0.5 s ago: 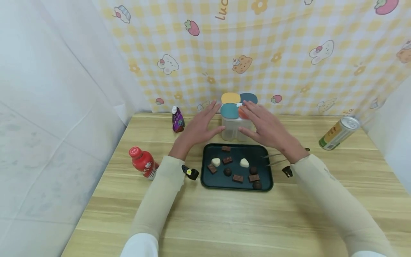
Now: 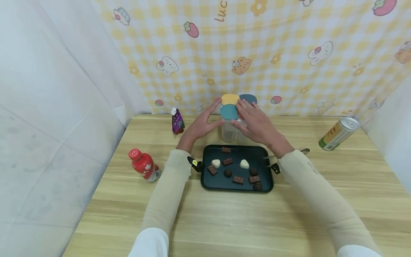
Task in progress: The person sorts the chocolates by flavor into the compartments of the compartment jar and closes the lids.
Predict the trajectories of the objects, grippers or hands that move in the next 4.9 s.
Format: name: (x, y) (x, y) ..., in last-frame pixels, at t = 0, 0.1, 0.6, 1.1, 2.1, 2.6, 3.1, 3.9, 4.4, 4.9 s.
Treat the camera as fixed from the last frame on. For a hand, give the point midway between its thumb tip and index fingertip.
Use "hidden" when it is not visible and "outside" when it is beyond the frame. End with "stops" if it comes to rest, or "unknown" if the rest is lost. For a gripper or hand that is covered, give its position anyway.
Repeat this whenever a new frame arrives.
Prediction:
teal jar lid flap: (229, 112) (229, 112) (229, 112) (229, 111) (228, 110) (230, 108) (234, 106) (236, 103) stops
left hand: (221, 109) (220, 108) (222, 108) (223, 108) (223, 108) (224, 105) (228, 99) stops
right hand: (232, 113) (231, 114) (232, 113) (232, 113) (232, 113) (234, 111) (235, 110) (237, 108) (251, 110) (276, 134)

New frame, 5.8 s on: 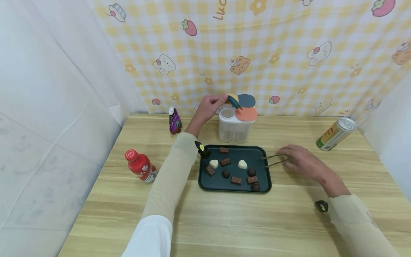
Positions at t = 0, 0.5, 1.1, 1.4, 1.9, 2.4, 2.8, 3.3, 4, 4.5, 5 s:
metal tongs: (280, 158) (280, 157) (269, 160) (267, 163) (265, 165) (264, 165) (264, 165) (263, 162) (255, 131) (246, 120) (244, 121)
white heart chocolate: (243, 164) (243, 164) (243, 164) (243, 164) (243, 164) (243, 164) (242, 164) (242, 162) (235, 124) (228, 111) hidden
right hand: (279, 159) (280, 159) (269, 163) (265, 167) (263, 169) (262, 168) (263, 171) (265, 168) (258, 134) (246, 124) (246, 127)

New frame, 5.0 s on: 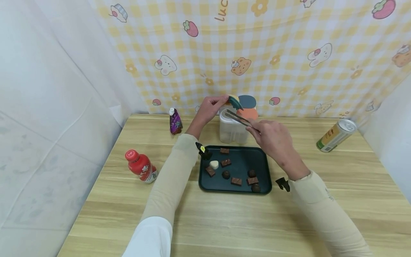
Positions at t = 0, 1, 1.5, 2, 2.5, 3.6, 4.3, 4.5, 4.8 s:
metal tongs: (245, 122) (243, 145) (233, 162) (232, 164) (231, 164) (232, 160) (251, 131) (251, 125) (251, 123)
white heart chocolate: (214, 165) (214, 165) (214, 165) (214, 165) (213, 165) (212, 160) (228, 123) (230, 115) (230, 113)
right hand: (246, 127) (240, 148) (234, 165) (234, 166) (232, 167) (234, 163) (253, 135) (256, 132) (253, 127)

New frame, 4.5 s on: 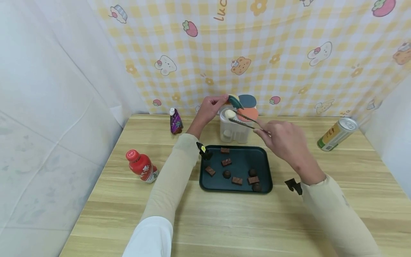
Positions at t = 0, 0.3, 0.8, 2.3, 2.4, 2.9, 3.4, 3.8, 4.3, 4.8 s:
metal tongs: (251, 124) (251, 122) (250, 123) (274, 152) (277, 157) (281, 163) (281, 164) (274, 162) stops
right hand: (256, 131) (253, 126) (251, 125) (274, 156) (276, 160) (278, 168) (278, 168) (274, 158) (251, 116) (236, 111)

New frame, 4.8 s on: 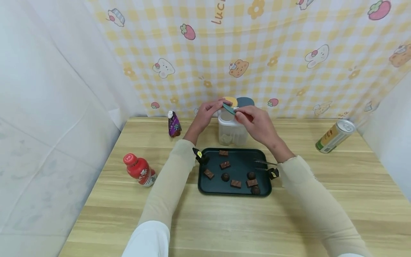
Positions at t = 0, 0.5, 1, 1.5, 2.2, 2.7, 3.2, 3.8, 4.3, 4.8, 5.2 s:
teal jar lid flap: (229, 109) (226, 115) (225, 116) (225, 115) (225, 115) (227, 116) stops
left hand: (224, 103) (224, 105) (225, 107) (223, 107) (222, 108) (225, 108) (237, 115) stops
right hand: (234, 113) (232, 116) (229, 116) (228, 117) (228, 118) (232, 118) (245, 117) (245, 117) (245, 117) (247, 115) (247, 114)

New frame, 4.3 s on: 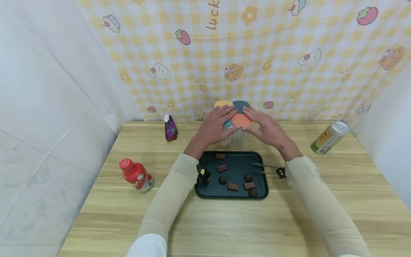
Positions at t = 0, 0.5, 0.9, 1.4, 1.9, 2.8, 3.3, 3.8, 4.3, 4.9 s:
orange jar lid flap: (241, 120) (242, 118) (242, 118) (240, 112) (240, 108) stops
right hand: (241, 120) (242, 118) (242, 116) (251, 117) (269, 150) (277, 175) (277, 174) (278, 172) (275, 176) (276, 178)

